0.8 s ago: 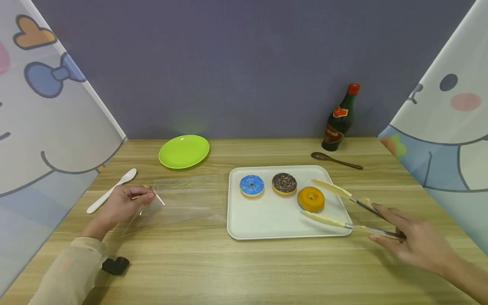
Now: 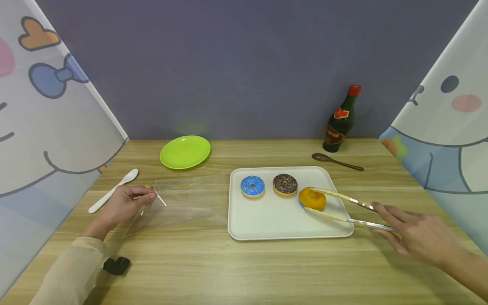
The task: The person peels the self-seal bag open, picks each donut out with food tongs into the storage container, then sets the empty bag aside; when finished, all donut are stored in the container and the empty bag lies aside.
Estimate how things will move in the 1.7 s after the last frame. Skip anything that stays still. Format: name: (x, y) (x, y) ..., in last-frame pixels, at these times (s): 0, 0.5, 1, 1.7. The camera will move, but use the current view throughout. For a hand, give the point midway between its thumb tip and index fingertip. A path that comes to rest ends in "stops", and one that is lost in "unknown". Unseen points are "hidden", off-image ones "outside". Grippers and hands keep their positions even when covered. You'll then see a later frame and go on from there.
blue frosted donut: (312, 199) (310, 189) (321, 184) (317, 190)

